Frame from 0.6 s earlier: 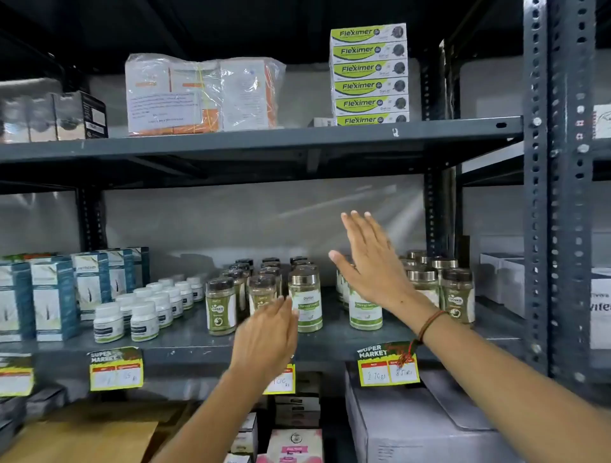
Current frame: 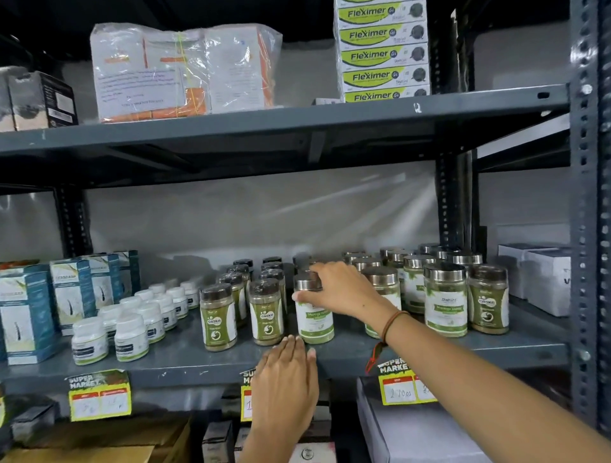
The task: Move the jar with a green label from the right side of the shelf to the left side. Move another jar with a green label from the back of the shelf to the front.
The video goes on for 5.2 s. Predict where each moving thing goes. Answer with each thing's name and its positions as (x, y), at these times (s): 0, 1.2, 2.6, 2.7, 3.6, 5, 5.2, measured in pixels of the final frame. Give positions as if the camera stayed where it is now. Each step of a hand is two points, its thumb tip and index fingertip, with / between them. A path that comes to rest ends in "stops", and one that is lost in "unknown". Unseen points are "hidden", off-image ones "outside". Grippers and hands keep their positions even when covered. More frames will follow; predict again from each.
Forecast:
silver-lidded jar with white and light green label: (313, 308) (544, 307) stops
dark-lidded jar with olive green label: (490, 299) (490, 299) (486, 300) (486, 301) (366, 232) (318, 307) (318, 307)
right hand: (290, 295)/(314, 274) (498, 281)/(525, 266) (475, 296)/(466, 259) (474, 299)/(464, 261) (365, 244)/(363, 203) (332, 278)/(331, 246) (396, 257)/(394, 235)

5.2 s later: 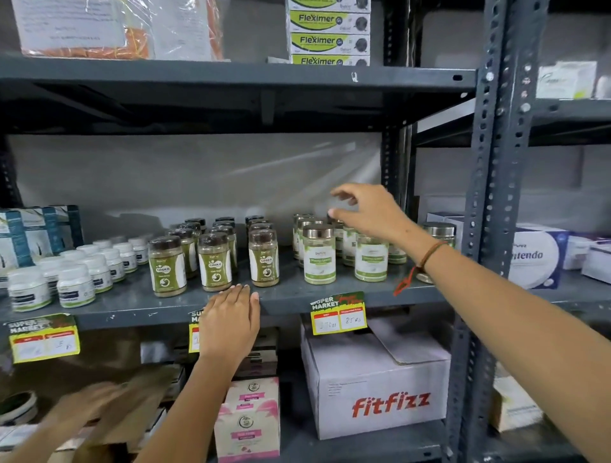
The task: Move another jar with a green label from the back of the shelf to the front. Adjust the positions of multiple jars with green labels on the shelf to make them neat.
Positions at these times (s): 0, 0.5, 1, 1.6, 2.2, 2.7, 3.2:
silver-lidded jar with white and light green label: (436, 252) (437, 256) (422, 250) stops
right hand: (329, 211)/(331, 194) (423, 234)/(438, 226) (413, 237)/(417, 225) (410, 240)/(411, 220) (359, 234)/(368, 215) (361, 241)/(362, 223) (340, 189)/(347, 173)

